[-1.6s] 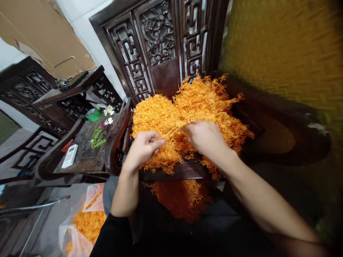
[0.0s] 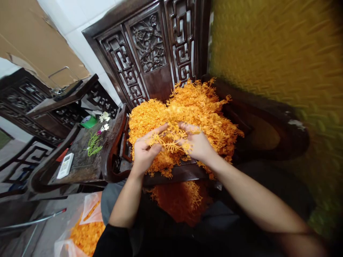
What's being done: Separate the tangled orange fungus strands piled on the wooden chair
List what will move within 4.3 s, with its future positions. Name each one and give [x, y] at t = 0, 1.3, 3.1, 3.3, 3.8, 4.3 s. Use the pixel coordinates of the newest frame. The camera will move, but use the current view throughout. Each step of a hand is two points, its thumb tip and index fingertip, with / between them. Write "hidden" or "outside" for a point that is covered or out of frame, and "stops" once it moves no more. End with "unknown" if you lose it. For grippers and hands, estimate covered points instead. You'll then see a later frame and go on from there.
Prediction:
branched orange fungus strand: [170, 139] [149, 136] hidden [127, 123] [130, 128] [144, 136]
left hand: [165, 143]/[166, 147] [151, 129]/[151, 129] unknown
right hand: [169, 138]/[168, 133] [163, 136]/[163, 140] [156, 156]/[159, 155] [153, 179]/[165, 185] [162, 161]/[161, 154] [154, 150]/[160, 158]

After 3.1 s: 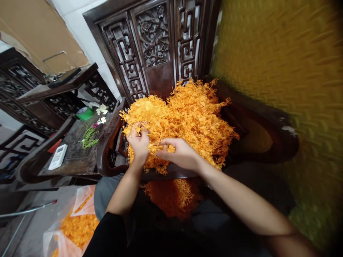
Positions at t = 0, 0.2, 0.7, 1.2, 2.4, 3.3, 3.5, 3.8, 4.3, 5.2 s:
branched orange fungus strand: hidden [126, 117] [129, 122] [142, 131] [143, 132] [129, 131] [106, 112] [122, 123] [144, 135] [103, 113]
right hand: [154, 152]/[157, 151] [150, 175]/[160, 180] [159, 157]/[158, 151] [153, 145]/[157, 154] [160, 140]/[154, 136] [155, 148]/[161, 158] [145, 182]/[148, 191] [178, 132]/[167, 127] [175, 122]/[174, 109] [200, 107]/[195, 118]

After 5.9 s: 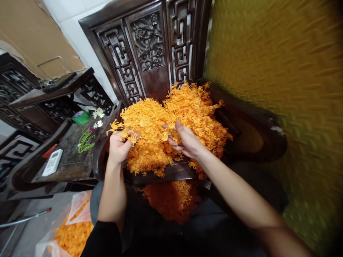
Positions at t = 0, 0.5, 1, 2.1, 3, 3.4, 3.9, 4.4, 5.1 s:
branched orange fungus strand: [126, 133] [149, 142] hidden [111, 137] [115, 128] [123, 122] [145, 142] [156, 137] [146, 137]
left hand: [139, 137]/[133, 143] [142, 144]/[144, 146] unknown
right hand: [175, 120]/[166, 131] [170, 127]/[174, 134] [196, 108]/[197, 113] [187, 114]/[186, 117] [173, 129]/[174, 133] [202, 105]/[204, 112] [160, 150]/[161, 123] [180, 119]/[178, 128] [184, 121]/[183, 124]

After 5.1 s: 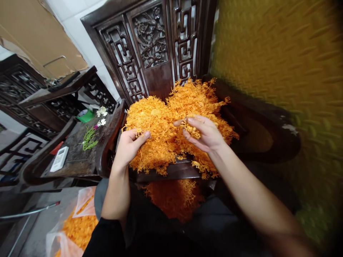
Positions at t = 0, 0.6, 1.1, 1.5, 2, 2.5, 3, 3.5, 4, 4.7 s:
branched orange fungus strand: [147, 136] [156, 135] [153, 141] [130, 125] [156, 138] [157, 143] [160, 149] [161, 152] [156, 147] [92, 124]
left hand: [150, 133]/[142, 144] [152, 140]/[151, 144] [144, 138]/[147, 142] [138, 128]/[135, 135] [152, 141]/[153, 146] [154, 143]/[152, 150] [152, 149]/[150, 156] [154, 153]/[152, 159] [152, 148]/[152, 154] [104, 129]/[110, 136]
right hand: [186, 119]/[185, 122] [186, 117]/[184, 130] [168, 140]/[168, 141] [166, 153]/[160, 147] [174, 131]/[171, 123] [192, 118]/[195, 116] [193, 119]/[188, 118] [188, 120]/[184, 120] [192, 124]/[182, 123] [141, 136]/[137, 138]

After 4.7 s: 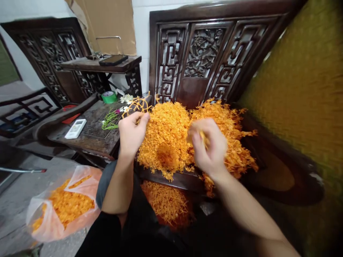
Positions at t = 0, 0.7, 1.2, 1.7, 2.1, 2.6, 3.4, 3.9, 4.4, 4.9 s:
branched orange fungus strand: [138, 107] [118, 105] [184, 207] hidden hidden hidden hidden hidden hidden hidden
branched orange fungus strand: hidden hidden hidden hidden hidden hidden [249, 125] [183, 138] [193, 139] [197, 145]
left hand: [148, 116]/[148, 125] [125, 114]/[130, 117] [174, 206]/[174, 206] [187, 199]/[183, 190] [218, 173]/[214, 170] [224, 172]/[223, 156] [220, 177]/[216, 172] [183, 129]/[176, 133] [188, 129]/[184, 130] [204, 151]/[191, 138]
right hand: [193, 136]/[189, 136] [169, 96]/[176, 81] [265, 171]/[263, 168] [265, 181]/[259, 174] [230, 169]/[223, 163] [234, 169]/[229, 166] [297, 116]/[284, 112] [185, 144]/[190, 140] [203, 135]/[198, 131] [211, 136]/[208, 129]

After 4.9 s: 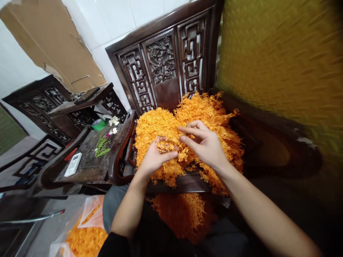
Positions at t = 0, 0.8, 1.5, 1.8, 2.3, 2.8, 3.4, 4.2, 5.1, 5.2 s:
branched orange fungus strand: [173, 148] [169, 162] [168, 162] [161, 144] [151, 147] [176, 162] [171, 166] [172, 162] [166, 154] [167, 154]
left hand: [180, 153]/[170, 142] [174, 163]/[163, 147] [171, 157]/[163, 143] [170, 148]/[157, 136] [164, 152]/[155, 141] [183, 163]/[174, 148] [163, 141]/[163, 154] [163, 140]/[159, 154] [162, 141]/[164, 140] [161, 140]/[162, 137]
right hand: [180, 137]/[176, 131] [189, 130]/[195, 137] [189, 137]/[188, 143] [185, 136]/[179, 137] [217, 115]/[208, 120] [186, 137]/[184, 142] [177, 149]/[182, 155] [181, 149]/[180, 153] [172, 145]/[174, 153] [173, 144]/[177, 150]

